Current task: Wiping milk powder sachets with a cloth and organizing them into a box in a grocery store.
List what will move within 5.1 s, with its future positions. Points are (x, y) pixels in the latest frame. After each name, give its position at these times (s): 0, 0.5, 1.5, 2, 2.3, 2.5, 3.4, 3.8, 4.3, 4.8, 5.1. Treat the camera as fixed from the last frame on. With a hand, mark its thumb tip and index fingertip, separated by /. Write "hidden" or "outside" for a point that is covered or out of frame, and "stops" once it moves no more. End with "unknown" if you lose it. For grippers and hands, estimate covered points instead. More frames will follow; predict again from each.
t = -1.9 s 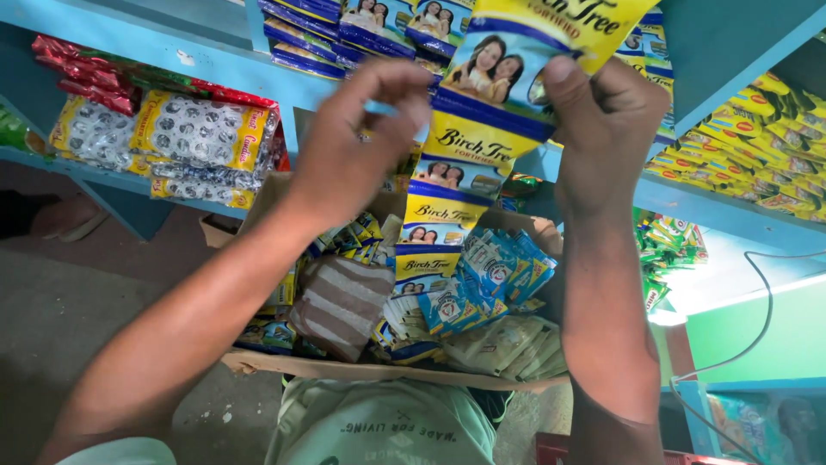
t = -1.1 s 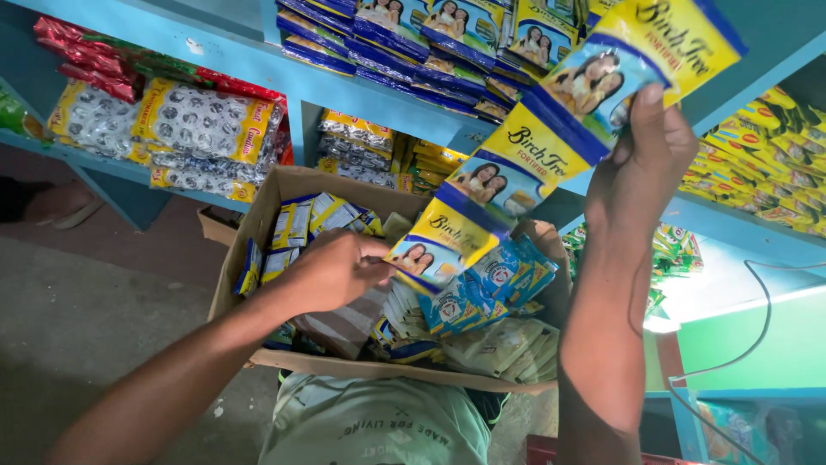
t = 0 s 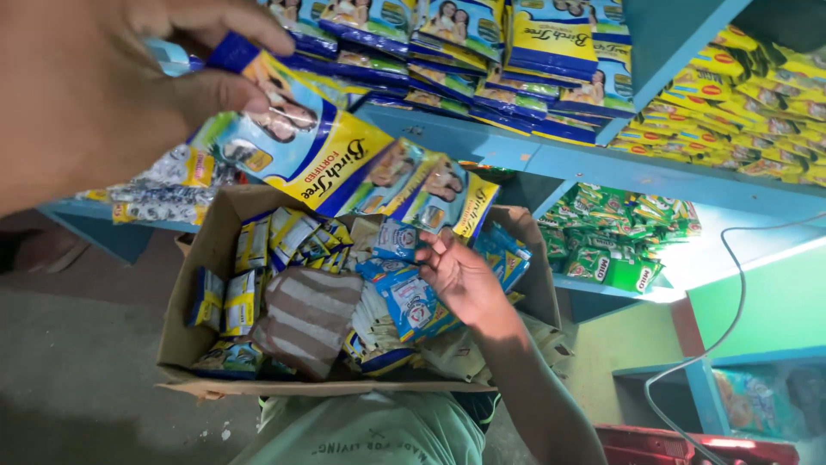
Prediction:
long Birch Tree sachet strip: (355, 168) (395, 235) (493, 113) (568, 33) (598, 1) (585, 5) (589, 16) (589, 6) (577, 9) (580, 11) (585, 13)
left hand: (249, 90)/(264, 38) (286, 138)/(310, 111) (360, 4)/(365, 18) unknown
right hand: (451, 241)/(440, 234) (507, 246)/(491, 207) (576, 220)/(594, 202) (562, 225)/(602, 193) (580, 169)/(624, 138) (583, 145)/(670, 114) (577, 129)/(588, 104) (580, 136)/(591, 112) (514, 123)/(572, 54) (518, 113)/(568, 44) (523, 105)/(569, 42)

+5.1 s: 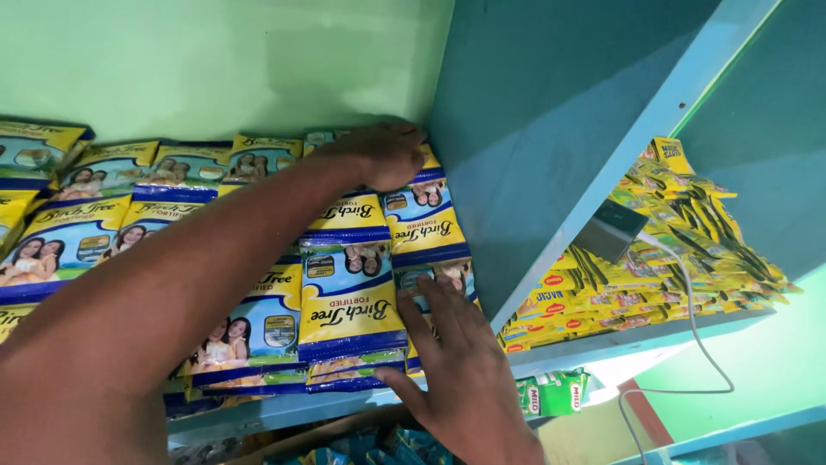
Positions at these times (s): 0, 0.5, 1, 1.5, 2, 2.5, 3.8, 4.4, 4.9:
long Birch Tree sachet strip: (423, 220) (420, 216) (412, 358) stops
left hand: (420, 154)/(422, 135) (431, 161)/(422, 149) (416, 135)/(397, 102) (284, 337)/(286, 273) outside outside outside outside outside
right hand: (378, 370)/(404, 298) (382, 372)/(402, 300) (442, 434)/(469, 357) outside/(412, 427) outside outside outside/(315, 459) outside outside

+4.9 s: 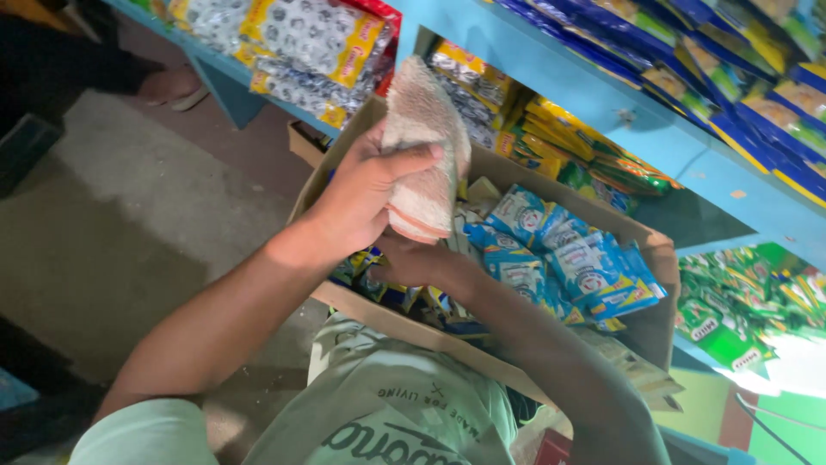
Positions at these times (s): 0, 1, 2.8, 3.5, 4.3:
brown striped cloth: (423, 149) (560, 189) (523, 166) (485, 176) (566, 215)
twin Birch Tree sachet: hidden (558, 243) (555, 258) (520, 219) (627, 196)
left hand: (447, 158)/(431, 120) (568, 228)/(569, 177) (507, 171)/(516, 175) (520, 183)/(500, 177) (565, 288)/(588, 236)
right hand: (371, 273)/(360, 227) (596, 190)/(608, 143) (556, 250)/(549, 244) (515, 248)/(516, 242) (600, 222)/(562, 205)

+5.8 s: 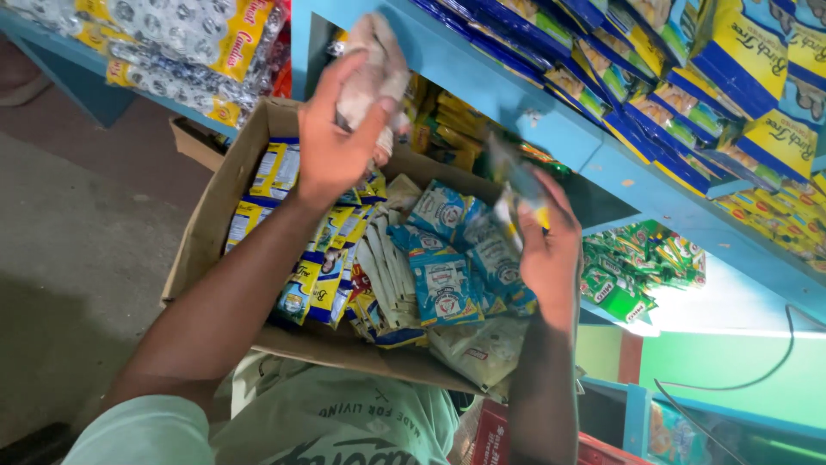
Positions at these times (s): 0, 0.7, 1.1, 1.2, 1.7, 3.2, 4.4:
brown striped cloth: (370, 80) (271, 58) (206, 70) (208, 64) (273, 70) (313, 98) (453, 154)
twin Birch Tree sachet: (519, 194) (404, 267) (404, 267) (404, 267) (404, 267) (443, 252) (417, 245)
twin Birch Tree sachet: hidden hidden (295, 174) (299, 176) (542, 182) (449, 207) (425, 227)
left hand: (391, 108)/(371, 56) (277, 62)/(245, 22) (163, 47)/(149, 22) (170, 44)/(156, 18) (255, 57)/(245, 31) (325, 85)/(309, 55) (446, 171)/(465, 135)
right hand: (527, 214)/(520, 197) (347, 295)/(336, 259) (290, 207)/(320, 205) (298, 207)/(321, 207) (566, 206)/(554, 161) (469, 251)/(472, 216) (423, 231)/(429, 213)

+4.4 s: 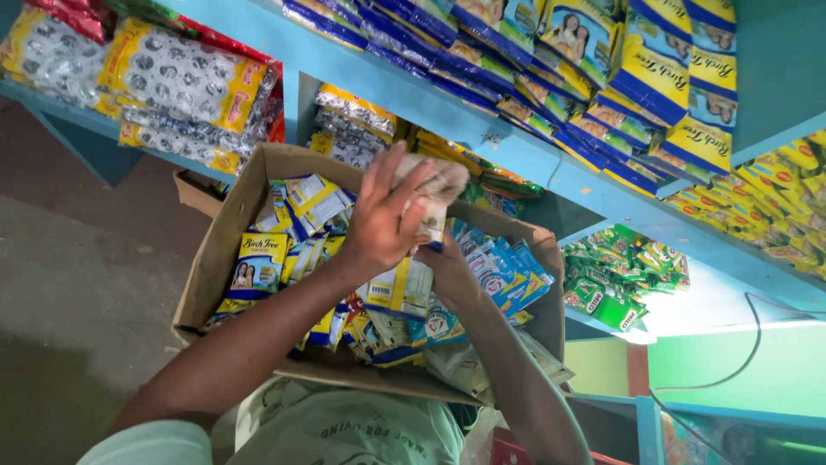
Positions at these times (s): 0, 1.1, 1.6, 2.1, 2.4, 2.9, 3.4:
brown striped cloth: (426, 183) (387, 196) (310, 160) (273, 144) (405, 204) (378, 196) (361, 188)
twin Birch Tree sachet: (403, 269) (437, 247) (458, 229) (538, 203) (441, 190) (451, 227) (501, 242)
twin Birch Tree sachet: (410, 252) (446, 215) (352, 178) (311, 144) (430, 179) (415, 203) (478, 228)
left hand: (422, 199)/(434, 166) (378, 190)/(395, 208) (325, 128)/(331, 124) (275, 117)/(278, 121) (405, 217)/(407, 203) (402, 223)/(392, 234) (348, 174)/(350, 174)
right hand: (408, 255)/(412, 239) (463, 221)/(453, 207) (478, 214)/(474, 202) (555, 215)/(564, 200) (407, 258)/(422, 214) (410, 247)/(447, 200) (507, 255)/(508, 230)

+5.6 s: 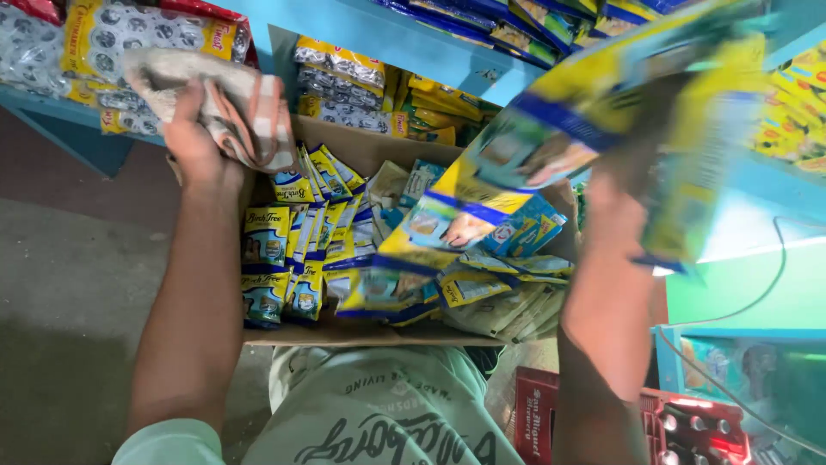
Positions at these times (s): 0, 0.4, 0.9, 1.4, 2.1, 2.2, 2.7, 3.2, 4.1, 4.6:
brown striped cloth: (222, 106) (342, 155) (361, 153) (321, 138) (307, 140) (304, 143) (290, 134) (303, 141) (272, 124) (438, 163)
twin Birch Tree sachet: (703, 155) (398, 182) (392, 212) (471, 184) (474, 268) (474, 268) hidden hidden hidden hidden
long Birch Tree sachet strip: (497, 174) (362, 281) (362, 281) (362, 281) (330, 288) (321, 294) (383, 288) (385, 283) (421, 201) (358, 195)
left hand: (191, 89)/(206, 81) (360, 157)/(352, 149) (396, 193)/(376, 136) (307, 125)/(298, 109) (311, 127)/(297, 112) (307, 130)/(291, 115) (290, 122)/(282, 107) (309, 130)/(299, 119) (263, 97)/(245, 92) (478, 231)/(483, 170)
right hand: (680, 91)/(660, 60) (409, 218)/(404, 200) (408, 202)/(404, 207) (516, 164)/(488, 156) (336, 293)/(346, 265) (338, 301)/(346, 270) (404, 298)/(428, 272) (414, 294)/(406, 270) (535, 111)/(548, 118) (511, 140)/(459, 120)

